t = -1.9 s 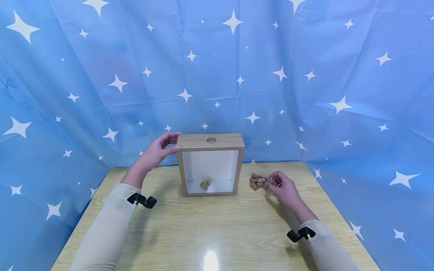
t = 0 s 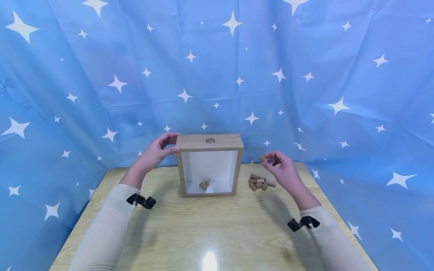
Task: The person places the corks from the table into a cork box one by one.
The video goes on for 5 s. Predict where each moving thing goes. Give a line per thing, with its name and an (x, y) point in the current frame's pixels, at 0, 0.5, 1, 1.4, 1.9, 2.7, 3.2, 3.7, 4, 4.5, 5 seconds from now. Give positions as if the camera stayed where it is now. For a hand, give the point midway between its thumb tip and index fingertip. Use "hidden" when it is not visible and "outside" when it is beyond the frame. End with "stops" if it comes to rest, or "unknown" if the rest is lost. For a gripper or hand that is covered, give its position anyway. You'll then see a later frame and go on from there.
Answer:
brown cork: (264, 159) (261, 147) (256, 142) (249, 138) (236, 135) (216, 137) (212, 138) (224, 187) stops
right hand: (269, 161) (267, 149) (263, 143) (255, 138) (242, 134) (223, 136) (219, 137) (221, 138) (232, 140) (258, 149) (268, 167)

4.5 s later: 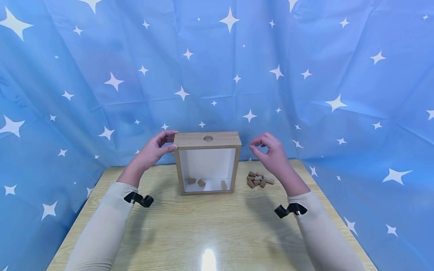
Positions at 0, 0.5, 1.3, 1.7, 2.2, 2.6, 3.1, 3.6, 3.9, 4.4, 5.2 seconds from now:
brown cork: (262, 183) (262, 183) (262, 183) (264, 183) (263, 183) (263, 183) (266, 178) (266, 170) (265, 164) (263, 157) (255, 143)
right hand: (256, 147) (265, 164) (268, 180) (268, 182) (267, 184) (267, 184) (269, 178) (272, 171) (270, 165) (269, 156) (262, 143)

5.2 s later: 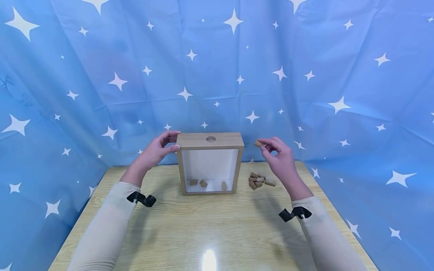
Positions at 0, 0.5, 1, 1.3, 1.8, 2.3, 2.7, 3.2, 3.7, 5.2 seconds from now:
brown cork: (258, 144) (249, 137) (239, 135) (233, 135) (221, 135) (214, 137) (211, 139) (220, 184) stops
right hand: (265, 144) (256, 138) (247, 136) (241, 135) (230, 134) (223, 134) (220, 136) (219, 136) (235, 136) (277, 168)

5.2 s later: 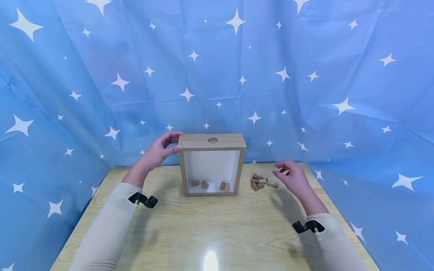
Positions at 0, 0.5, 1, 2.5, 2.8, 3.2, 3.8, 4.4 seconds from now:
pale cork: (273, 184) (273, 184) (272, 182) (275, 175) (276, 167) (273, 159) (268, 150) (258, 140)
right hand: (279, 169) (279, 179) (278, 181) (279, 175) (280, 168) (278, 160) (273, 150) (265, 141)

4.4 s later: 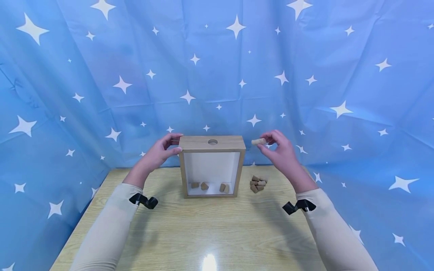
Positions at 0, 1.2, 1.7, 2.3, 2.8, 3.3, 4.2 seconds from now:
pale cork: (258, 142) (220, 136) (213, 139) (199, 186) stops
right hand: (265, 143) (225, 133) (218, 136) (225, 135) (241, 132) (262, 143) (271, 167)

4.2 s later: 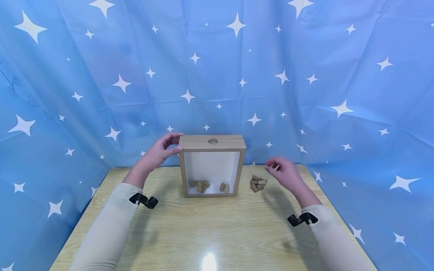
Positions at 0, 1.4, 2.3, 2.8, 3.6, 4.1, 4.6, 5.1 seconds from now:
brown cork: (260, 187) (261, 187) (260, 188) (262, 183) (261, 173) (259, 165) (258, 154) (257, 141)
right hand: (271, 167) (265, 188) (264, 189) (267, 185) (264, 172) (265, 164) (265, 154) (264, 141)

